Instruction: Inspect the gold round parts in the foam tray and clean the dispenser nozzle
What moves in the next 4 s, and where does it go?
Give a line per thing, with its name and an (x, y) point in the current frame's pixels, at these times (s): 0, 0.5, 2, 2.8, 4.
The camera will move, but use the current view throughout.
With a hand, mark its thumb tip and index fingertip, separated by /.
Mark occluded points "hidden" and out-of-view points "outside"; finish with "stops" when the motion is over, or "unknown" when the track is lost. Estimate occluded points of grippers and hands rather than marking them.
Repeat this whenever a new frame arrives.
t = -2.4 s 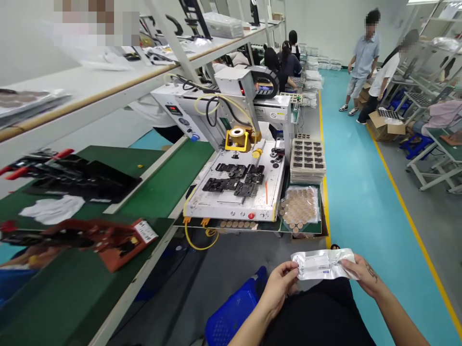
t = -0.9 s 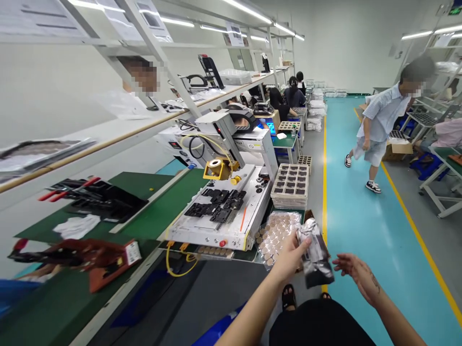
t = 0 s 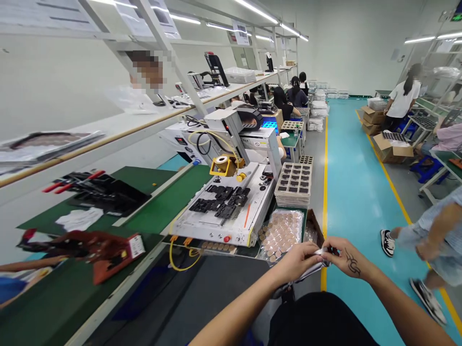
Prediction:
silver foil pouch: (312, 266) (316, 268) (323, 265) (313, 261) (301, 258)
left hand: (326, 258)/(323, 263) (320, 260)/(322, 268) (317, 273)/(319, 276) (315, 277)/(317, 263) (303, 273)/(305, 264)
right hand: (320, 253)/(324, 258) (320, 255)/(325, 264) (328, 252)/(333, 271) (322, 270)/(317, 274) (320, 256)/(318, 256)

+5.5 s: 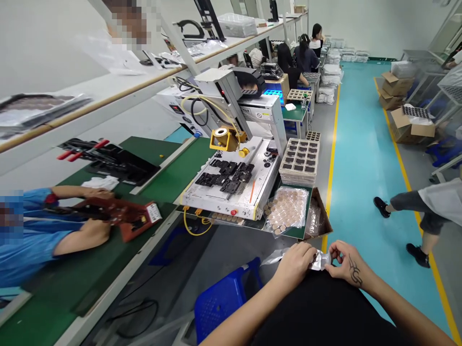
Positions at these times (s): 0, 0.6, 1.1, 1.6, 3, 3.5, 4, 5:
silver foil pouch: (315, 259) (342, 248) (313, 220) stops
black glue syringe: hidden (395, 254) (368, 245) (328, 231) hidden (298, 242) (301, 239) (302, 250)
left hand: (312, 257)/(316, 257) (340, 246)/(344, 244) (336, 251)/(334, 247) (337, 235)/(337, 230) unknown
right hand: (328, 266)/(330, 259) (414, 264)/(419, 260) (379, 249)/(385, 248) (346, 245)/(343, 244) (343, 239)/(337, 234) (325, 237)/(326, 233) (309, 255)/(307, 249) unknown

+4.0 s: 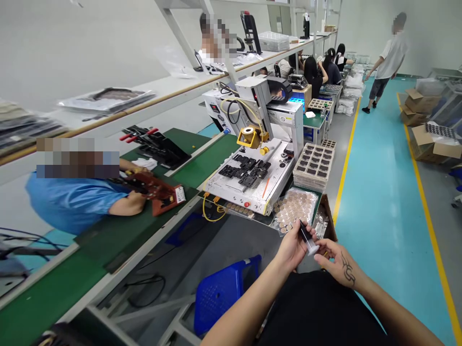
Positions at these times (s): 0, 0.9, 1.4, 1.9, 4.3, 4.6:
black glue syringe: (308, 237) (306, 250) (299, 249) (292, 247) (209, 192) (211, 191)
large white cloth: hidden hidden hidden hidden (234, 194) (285, 205)
left hand: (300, 218)/(306, 225) (308, 260)/(312, 247) unknown

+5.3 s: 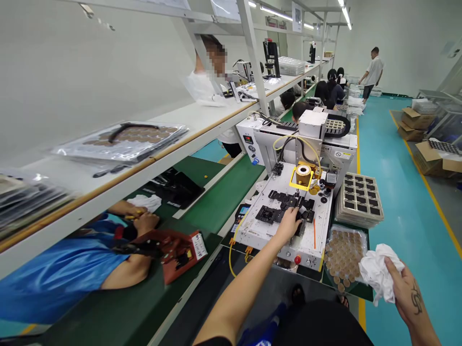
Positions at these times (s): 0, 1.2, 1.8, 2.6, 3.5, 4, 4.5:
large white cloth: hidden (378, 273) (389, 258) (325, 222) (323, 231) (320, 230) (316, 230)
small white rag: hidden hidden hidden hidden (256, 186) (256, 186) (247, 180)
gold dispenser cap with hose: (313, 189) (313, 188) (327, 200) (318, 200) (319, 210) (316, 209) (314, 209)
left hand: (302, 218)/(300, 210) (313, 197)/(313, 189) (323, 205)/(323, 203) (317, 201)/(318, 198) (240, 190)/(237, 189) (252, 189)/(248, 188) (232, 173)/(235, 177)

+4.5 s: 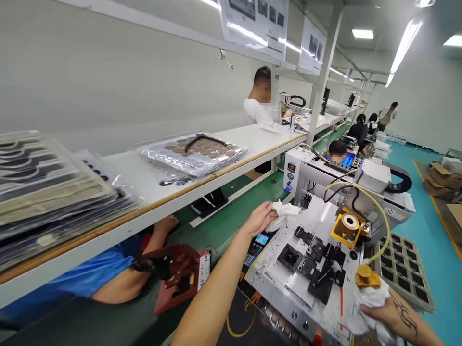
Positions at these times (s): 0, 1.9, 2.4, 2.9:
large white cloth: (370, 312) (389, 309) (390, 320) (377, 309)
small white rag: (284, 211) (352, 277) (354, 279) (342, 271)
left hand: (276, 203)/(276, 206) (384, 266)/(369, 266) (394, 271)/(381, 274) (372, 252)/(363, 254)
right hand: (362, 308)/(356, 292) (373, 304)/(360, 288) (375, 308)/(364, 298) (350, 286)/(347, 282)

